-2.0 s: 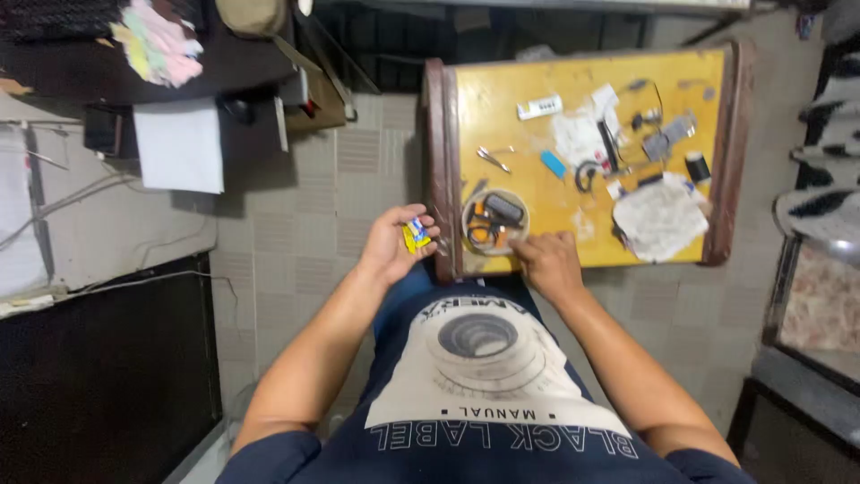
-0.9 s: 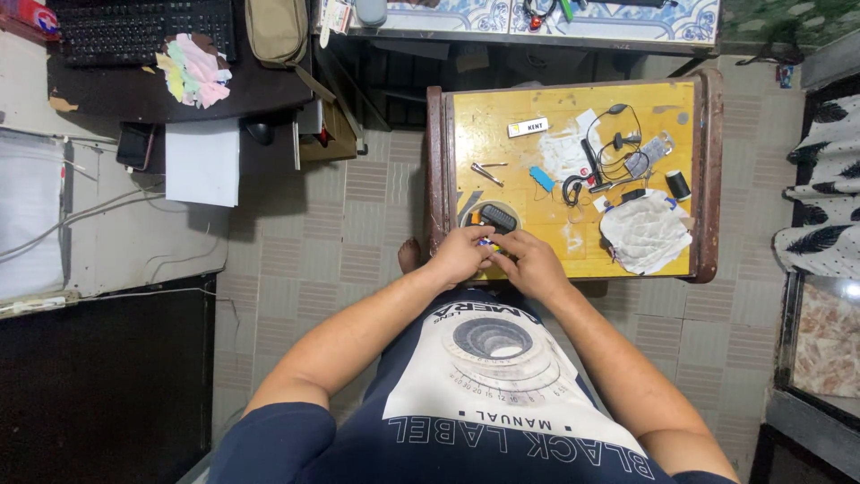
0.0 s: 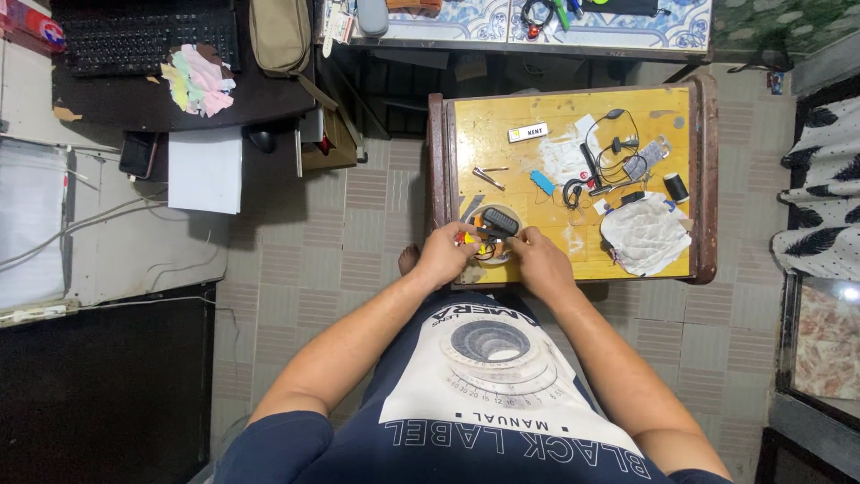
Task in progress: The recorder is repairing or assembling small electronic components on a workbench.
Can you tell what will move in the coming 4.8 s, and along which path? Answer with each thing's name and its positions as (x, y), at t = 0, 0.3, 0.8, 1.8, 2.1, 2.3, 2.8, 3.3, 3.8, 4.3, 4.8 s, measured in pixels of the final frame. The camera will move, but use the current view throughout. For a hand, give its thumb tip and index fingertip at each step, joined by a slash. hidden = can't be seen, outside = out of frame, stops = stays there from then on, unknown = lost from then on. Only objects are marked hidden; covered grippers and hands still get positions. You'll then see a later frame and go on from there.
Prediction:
small yellow and blue packet: (480, 249) (474, 239) (494, 248) (499, 248) (495, 246) (495, 248) (501, 248) (506, 251) (510, 254) (504, 258) (495, 254)
left hand: (479, 245)/(475, 232) (480, 246)/(471, 232) (485, 239)/(477, 235) (499, 256)/(494, 255) (493, 256)/(488, 256) (490, 256)/(492, 250) (496, 246)/(500, 233) (498, 257)/(497, 256) (505, 261)/(507, 256) (497, 265)/(505, 254) (447, 240)/(454, 234)
right hand: (521, 255)/(508, 242) (520, 251)/(519, 237) (520, 258)/(506, 248) (516, 258)/(509, 248) (512, 265)/(501, 252) (510, 264)/(500, 256) (509, 261)/(504, 244) (512, 266)/(507, 253) (517, 270)/(520, 258) (560, 229)/(563, 224) (560, 187)/(560, 179)

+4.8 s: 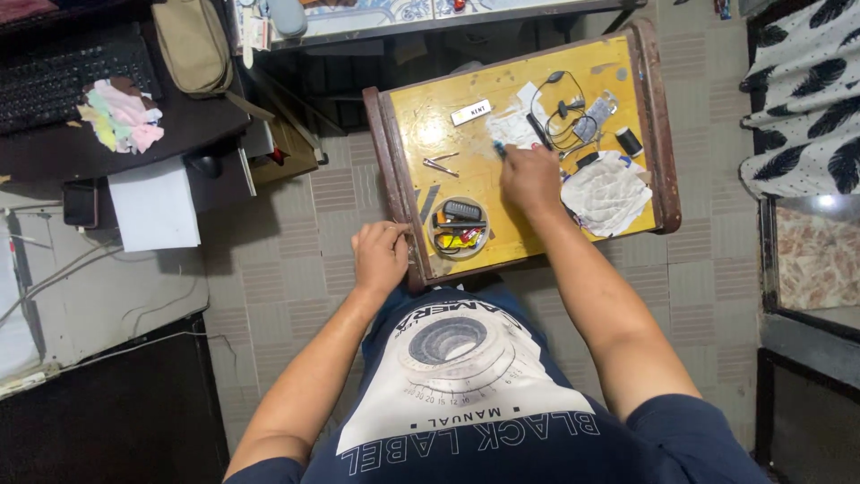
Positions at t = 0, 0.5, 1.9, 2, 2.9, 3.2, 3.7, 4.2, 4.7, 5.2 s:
blue KENT name tag: (500, 149) (495, 192) (461, 224) stops
black razor: (539, 130) (539, 130) (536, 129) (538, 129) (453, 194) (375, 170) (393, 31) outside stops
left hand: (402, 236)/(408, 229) (407, 233)/(413, 227) (408, 234)/(412, 226) (409, 234)/(413, 226) (445, 223)/(446, 209) (384, 180)/(390, 179) (349, 170)/(343, 156) (330, 217)/(335, 222) (377, 234)/(375, 225) (396, 255)/(392, 246)
right hand: (505, 159)/(504, 150) (506, 193)/(503, 184) (547, 153)/(561, 145) (547, 151)/(555, 150) (462, 197)/(468, 191) (389, 205)/(390, 190) (400, 39)/(400, 39) (447, 19)/(452, 12) (578, 141)/(584, 132) (593, 113)/(593, 112)

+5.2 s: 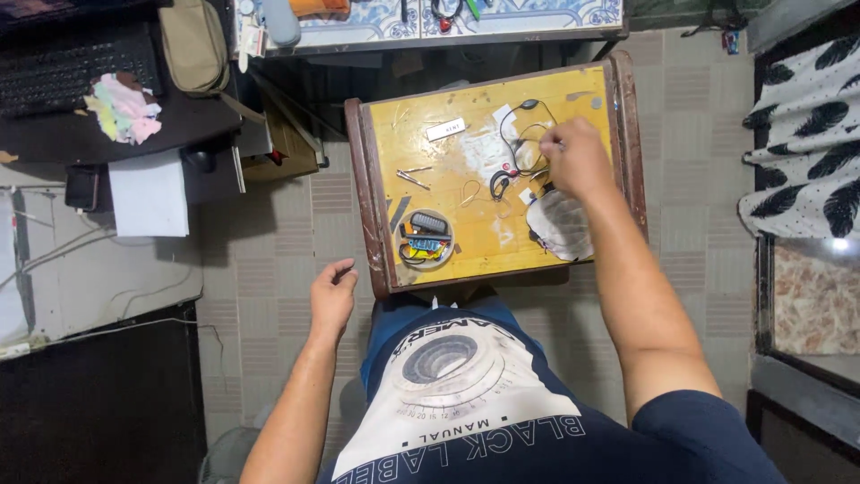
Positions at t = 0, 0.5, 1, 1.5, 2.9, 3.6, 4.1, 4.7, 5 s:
black wired earphones: (528, 145) (518, 138) (441, 202) (395, 231) (345, 240) (331, 243) (313, 226) (341, 220) (307, 201)
left hand: (355, 272)/(352, 263) (392, 239)/(391, 222) (416, 207)/(445, 207) (371, 221)/(394, 220) (343, 244)/(356, 236) (305, 220)/(324, 221) (283, 198)/(301, 197) (331, 205)/(344, 220) (269, 187)/(290, 211)
right hand: (547, 148)/(547, 147) (544, 135)/(555, 132) (450, 201)/(447, 191) (420, 210)/(415, 200) (343, 261)/(353, 250) (353, 264)/(344, 252) (363, 231)/(350, 217) (383, 192)/(381, 183) (388, 176)/(388, 170)

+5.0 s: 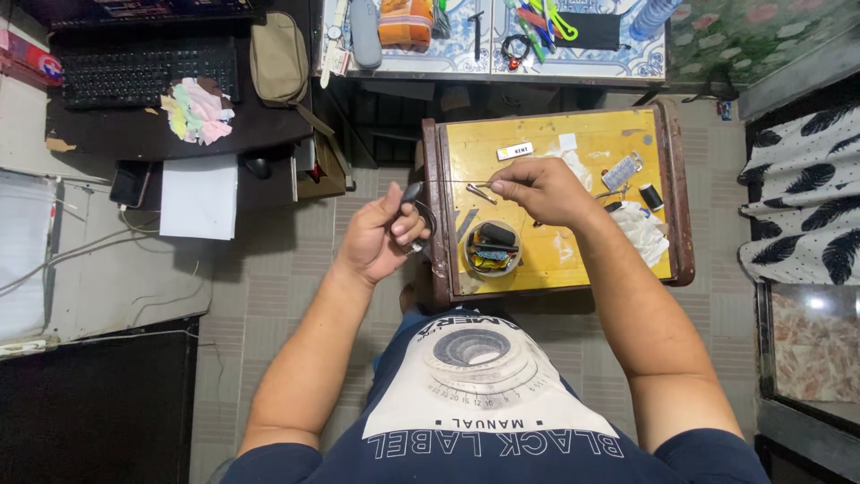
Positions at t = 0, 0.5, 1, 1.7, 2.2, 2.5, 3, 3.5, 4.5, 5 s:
black wired earphones: (417, 206) (444, 229) (447, 230) (450, 205) (452, 229) (459, 226) (491, 244) (493, 249) (503, 242) (494, 232)
left hand: (391, 187)/(407, 212) (435, 209)/(445, 203) (427, 221)/(439, 230) (422, 198)/(431, 205) (447, 214)/(449, 219) (446, 211)/(457, 219) (479, 241)/(483, 237) (479, 260)/(480, 244) (483, 245)/(496, 238) (456, 230)/(458, 220)
right hand: (493, 192)/(490, 186) (456, 259)/(461, 252) (485, 216)/(476, 210) (500, 226)/(485, 205) (475, 254)/(451, 234) (467, 233)/(461, 208) (494, 251)/(493, 230) (502, 254)/(502, 235) (516, 237)/(506, 226) (511, 223)/(498, 214)

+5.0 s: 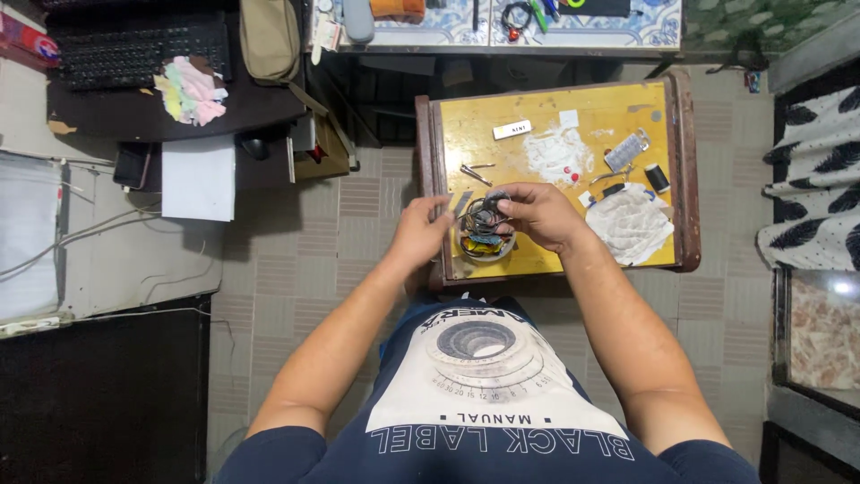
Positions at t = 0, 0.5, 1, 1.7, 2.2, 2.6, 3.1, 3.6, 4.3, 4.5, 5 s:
black wired earphones: (485, 214) (444, 206) (415, 209) (361, 182) (365, 176) (424, 224) (444, 236) (450, 238) (451, 214) stops
left hand: (449, 212)/(450, 202) (439, 202)/(446, 196) (398, 197)/(413, 197) (346, 177)/(363, 175) (358, 175)/(363, 170) (412, 228)/(422, 217) (428, 238)/(434, 228) (439, 239)/(446, 234) (442, 213)/(444, 202) stops
right hand: (502, 204)/(490, 195) (453, 204)/(443, 193) (431, 229)/(418, 186) (504, 184)/(507, 183) (523, 219)/(526, 216) (535, 124)/(529, 128) (496, 156)/(495, 154) (468, 207)/(469, 203) (456, 220)/(454, 200) (454, 218)/(451, 196) (468, 210)/(456, 202)

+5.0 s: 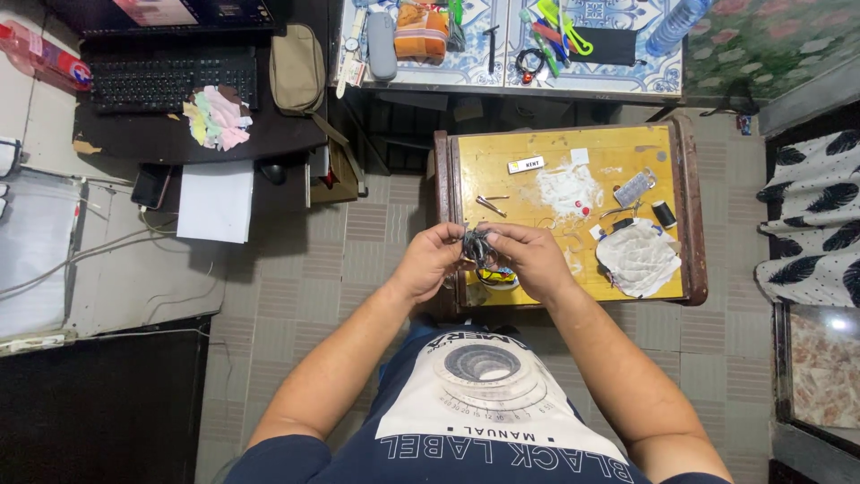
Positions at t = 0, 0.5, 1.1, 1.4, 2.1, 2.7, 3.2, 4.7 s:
black wired earphones: (476, 246) (482, 251) (477, 239) (475, 238) (482, 246) (515, 214) (521, 51) hidden
left hand: (463, 243)/(468, 234) (473, 248)/(477, 241) (462, 231)/(464, 231) (462, 229)/(464, 229) (472, 239)/(481, 237) (507, 218)/(506, 200) (524, 45)/(507, 35) (375, 302)/(371, 284)
right hand: (493, 238)/(481, 230) (499, 241)/(489, 232) (499, 237)/(496, 229) (495, 238)/(492, 231) (482, 229)/(481, 221) (520, 230)/(524, 206) (633, 313)/(635, 299) (564, 259)/(564, 252)

